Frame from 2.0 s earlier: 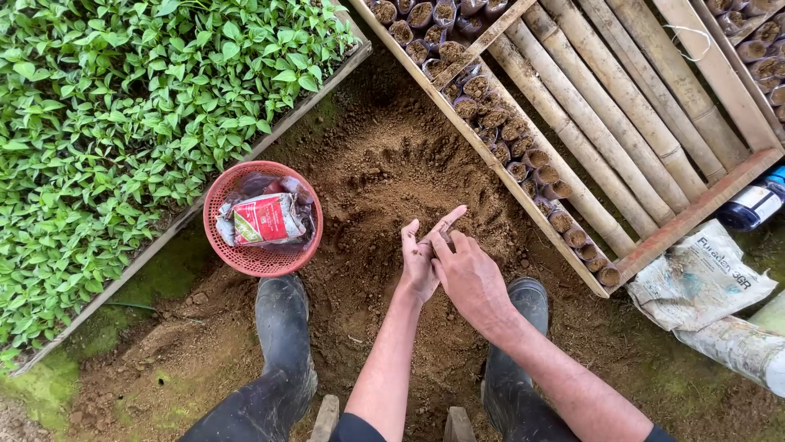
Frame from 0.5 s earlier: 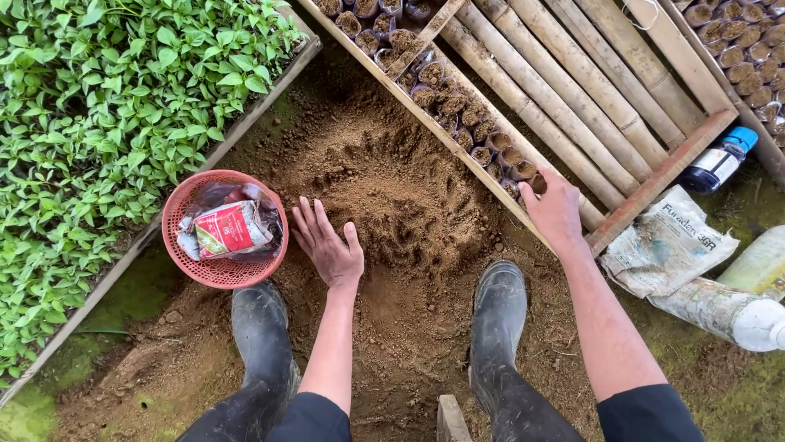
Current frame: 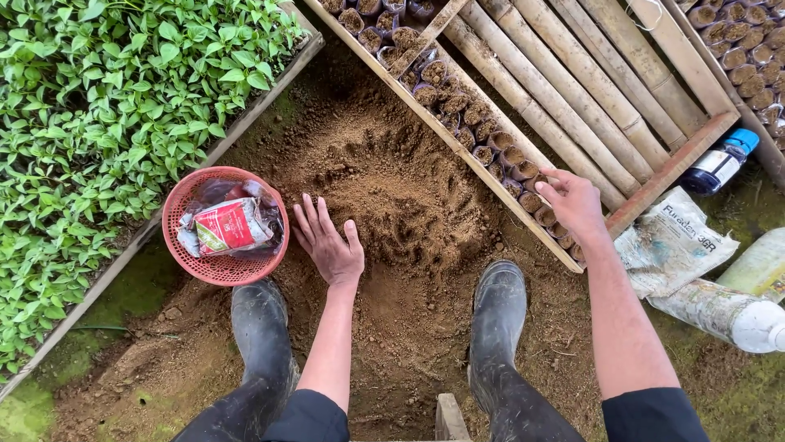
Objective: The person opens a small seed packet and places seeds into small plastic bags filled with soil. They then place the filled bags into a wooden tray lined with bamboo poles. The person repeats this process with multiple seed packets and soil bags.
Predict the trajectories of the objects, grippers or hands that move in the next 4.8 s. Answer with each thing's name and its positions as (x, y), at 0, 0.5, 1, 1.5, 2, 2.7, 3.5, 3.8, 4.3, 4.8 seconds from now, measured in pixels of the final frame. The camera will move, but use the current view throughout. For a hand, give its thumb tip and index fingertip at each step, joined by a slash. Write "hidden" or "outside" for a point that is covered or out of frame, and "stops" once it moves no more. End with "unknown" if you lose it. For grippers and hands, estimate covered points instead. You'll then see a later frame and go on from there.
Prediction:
small clear plastic seedling bag: hidden hidden hidden hidden hidden hidden hidden (188, 205) (327, 223) (410, 245)
left hand: (349, 221)/(320, 198) (348, 222)/(320, 198) (348, 221)/(320, 198) (364, 225)/(345, 198) (345, 179)/(396, 198) (209, 212)/(210, 205) (208, 199)/(195, 213) (194, 205)/(183, 207) (316, 230)/(322, 231) (381, 221)/(391, 208)
right hand: (536, 189)/(539, 171) (532, 188)/(537, 173) (544, 184)/(545, 171) (402, 266)/(396, 229) (374, 286)/(370, 251) (381, 271)/(368, 251) (378, 277)/(365, 258) (377, 273)/(363, 255) (362, 262)/(356, 238) (411, 256)/(411, 259)

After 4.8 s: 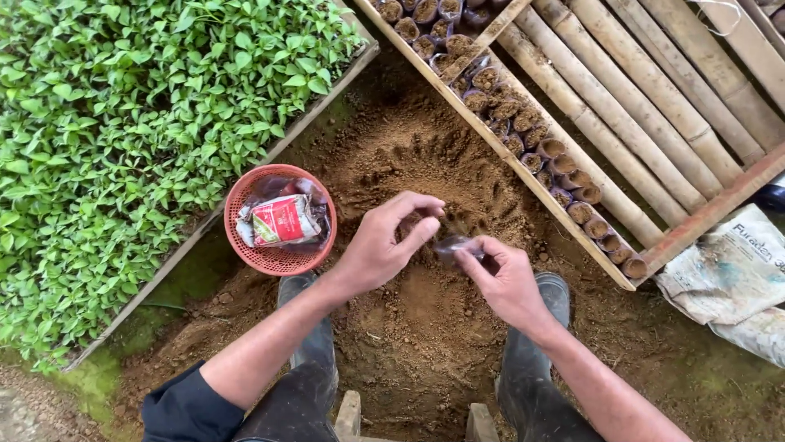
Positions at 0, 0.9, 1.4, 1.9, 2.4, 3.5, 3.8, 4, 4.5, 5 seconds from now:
small clear plastic seedling bag: (457, 248) (457, 242) (452, 238) (458, 237) (454, 250) (449, 252) (392, 231) (394, 245) (412, 240) (414, 231)
left hand: (434, 221)/(443, 209) (425, 210)/(431, 201) (429, 234)/(428, 210) (432, 233)/(426, 198) (445, 248)/(439, 215) (441, 248)/(432, 212) (429, 273)/(409, 241) (417, 303)/(391, 278) (443, 299)/(406, 273) (444, 287)/(411, 264)
right hand: (459, 259)/(458, 262) (469, 250)/(465, 257) (464, 246)/(462, 258) (464, 242)/(460, 252) (442, 257)/(440, 249) (429, 264)/(428, 253) (443, 256)/(441, 232) (442, 252)/(411, 231) (440, 228)/(433, 216) (453, 238)/(439, 223)

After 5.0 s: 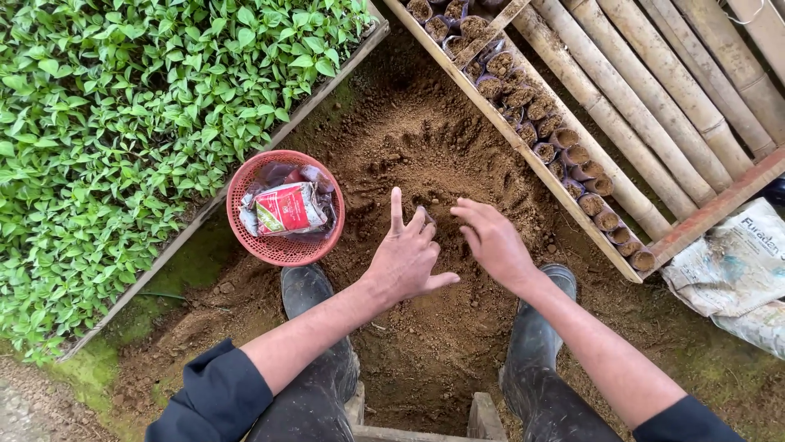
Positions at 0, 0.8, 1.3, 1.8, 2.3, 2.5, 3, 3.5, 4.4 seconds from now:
left hand: (455, 277)/(420, 253) (452, 290)/(408, 274) (456, 292)/(407, 276) (457, 290)/(407, 275) (452, 284)/(404, 270) (453, 282)/(406, 267) (452, 279)/(406, 264) (454, 275)/(408, 270) (447, 278)/(403, 270)
right hand: (464, 227)/(450, 212) (436, 206)/(444, 201) (442, 210)/(448, 204) (446, 204)/(460, 208) (455, 227)/(437, 224) (441, 213)/(437, 202) (454, 231)/(442, 227) (457, 221)/(442, 209) (469, 231)/(454, 227)

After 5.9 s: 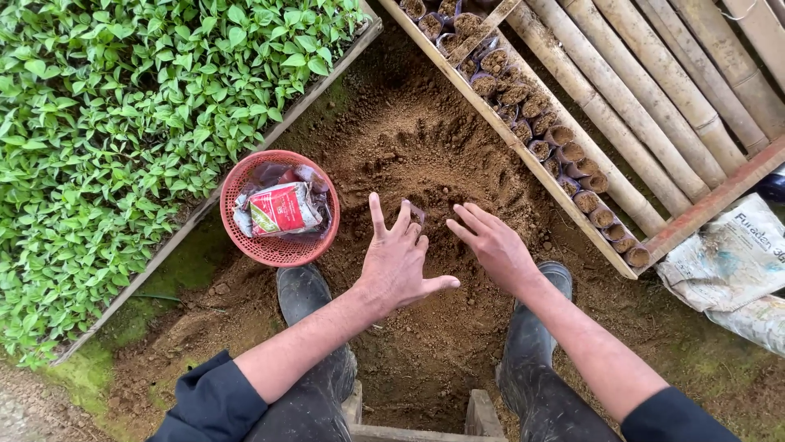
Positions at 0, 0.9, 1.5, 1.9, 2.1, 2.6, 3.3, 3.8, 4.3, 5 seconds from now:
left hand: (458, 282)/(418, 242) (458, 279)/(411, 257) (454, 277)/(405, 260) (456, 278)/(411, 264) (452, 278)/(413, 265) (457, 285)/(412, 265) (458, 280)/(409, 264) (458, 284)/(412, 272) (449, 278)/(397, 265) (452, 280)/(406, 268)
right hand: (474, 237)/(452, 223) (471, 224)/(457, 218) (473, 232)/(459, 228) (454, 220)/(437, 211) (452, 236)/(429, 227) (452, 239)/(430, 223) (450, 227)/(438, 218) (460, 237)/(435, 226) (463, 231)/(445, 213) (447, 229)/(435, 214)

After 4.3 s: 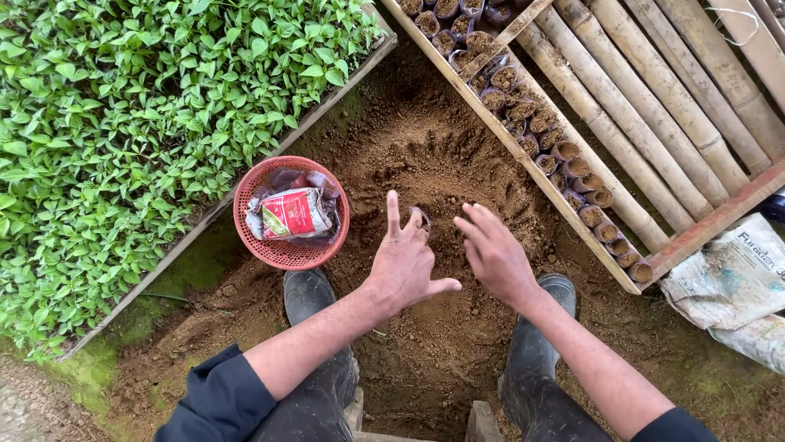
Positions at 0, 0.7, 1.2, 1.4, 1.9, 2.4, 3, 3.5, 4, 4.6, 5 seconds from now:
small clear plastic seedling bag: (421, 221) (429, 225) (431, 234) (432, 232) (425, 221) (431, 227) (426, 228) (425, 229) (426, 233) (429, 232) (434, 230)
right hand: (469, 241)/(452, 222) (454, 238)/(443, 223) (462, 253)/(430, 236) (461, 255)/(433, 239) (471, 252)/(458, 232) (458, 235)/(443, 229) (483, 236)/(471, 232) (455, 248)/(449, 231) (454, 233)/(444, 222) (466, 259)/(427, 245) (457, 264)/(427, 244)

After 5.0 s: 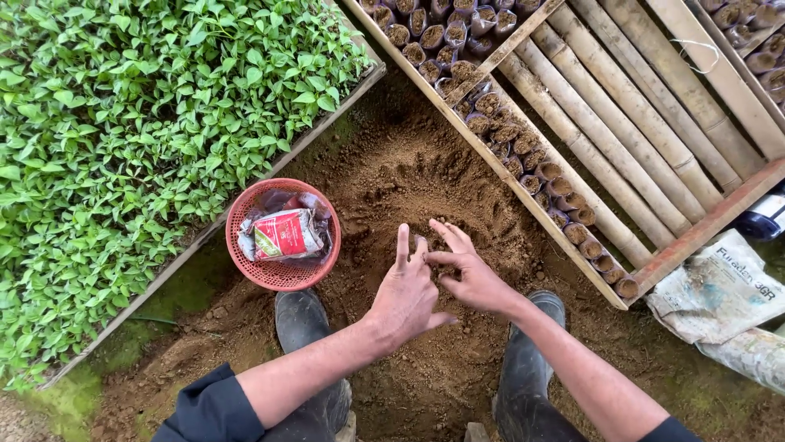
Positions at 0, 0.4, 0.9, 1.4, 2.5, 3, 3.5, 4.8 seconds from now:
small clear plastic seedling bag: (423, 249) (429, 248) (426, 249) (435, 245) (433, 219) (438, 221) (434, 221) (436, 233)
left hand: (451, 318)/(408, 297) (459, 317)/(419, 293) (457, 313)/(418, 282) (469, 303)/(445, 269) (410, 195)/(444, 206) (425, 193)/(455, 205) (429, 190)/(453, 206) (431, 209)/(454, 224)
right hand: (446, 283)/(416, 264) (445, 288)/(417, 270) (439, 277)/(422, 259) (434, 259)/(427, 248) (432, 240)/(436, 231) (439, 221)/(437, 212) (446, 209)/(445, 197) (455, 243)/(447, 230)

